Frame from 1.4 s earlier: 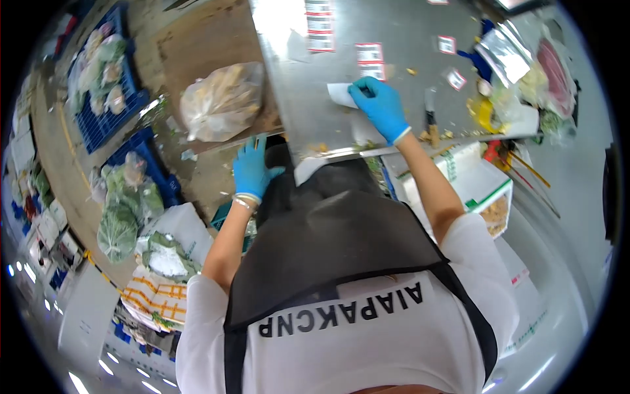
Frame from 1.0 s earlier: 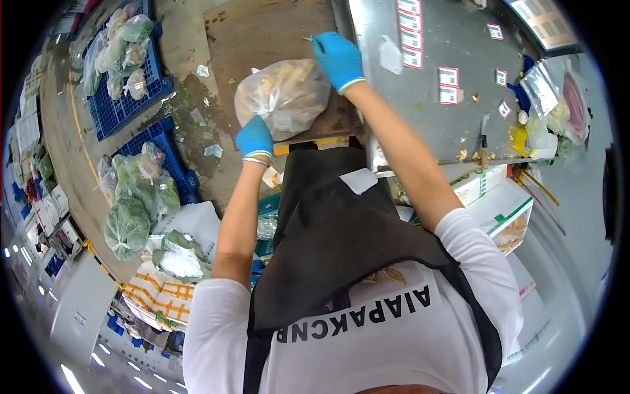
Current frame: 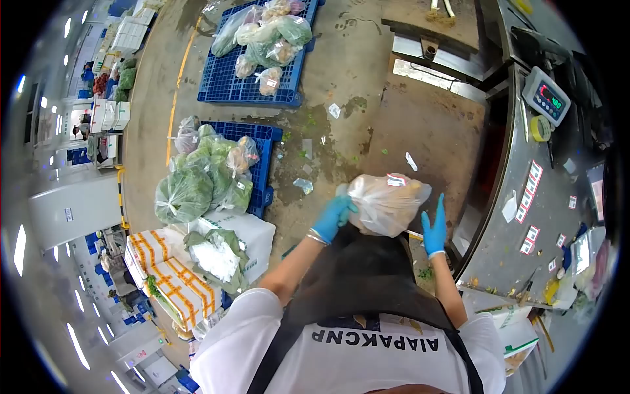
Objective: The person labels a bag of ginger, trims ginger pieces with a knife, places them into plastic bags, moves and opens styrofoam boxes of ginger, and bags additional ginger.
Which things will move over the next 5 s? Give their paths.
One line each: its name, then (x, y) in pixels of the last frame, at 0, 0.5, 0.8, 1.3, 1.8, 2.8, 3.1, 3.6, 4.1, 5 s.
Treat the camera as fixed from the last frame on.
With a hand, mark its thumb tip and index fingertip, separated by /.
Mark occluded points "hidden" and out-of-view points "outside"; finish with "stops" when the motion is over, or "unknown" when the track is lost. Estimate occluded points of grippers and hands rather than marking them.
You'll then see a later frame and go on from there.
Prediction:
clear bag of ginger: (387, 204) (264, 112) (242, 72) (248, 79) stops
left hand: (348, 200)/(353, 211) (248, 106)/(248, 107) (238, 97)/(242, 93) (373, 210)/(373, 214) (410, 333)/(409, 330) (489, 272)/(493, 267) (489, 271)/(495, 268) (517, 268)/(528, 256) (509, 280)/(521, 274) (492, 303)/(503, 300)
right hand: (426, 212)/(442, 195) (371, 247)/(379, 241) (375, 270)/(387, 267) (360, 308)/(366, 303) (338, 334)/(338, 332) (508, 292)/(499, 297) (506, 292)/(498, 297) (508, 292)/(500, 296) (510, 293)/(502, 297) (471, 300)/(467, 296)

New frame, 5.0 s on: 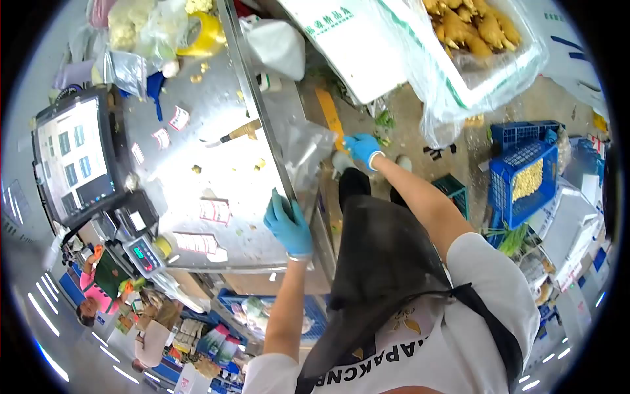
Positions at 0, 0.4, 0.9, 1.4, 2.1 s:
empty translucent plastic bag: hidden (265, 35) (261, 38) (296, 95) (354, 203)
left hand: (294, 204)/(275, 193) (293, 204)/(273, 193) (290, 202)/(274, 193) (286, 202)/(268, 190) (367, 212)/(351, 200)
right hand: (345, 137)/(347, 144) (256, 56)/(272, 36) (259, 52)/(255, 50) (259, 49)/(263, 48) (372, 206)/(388, 200)

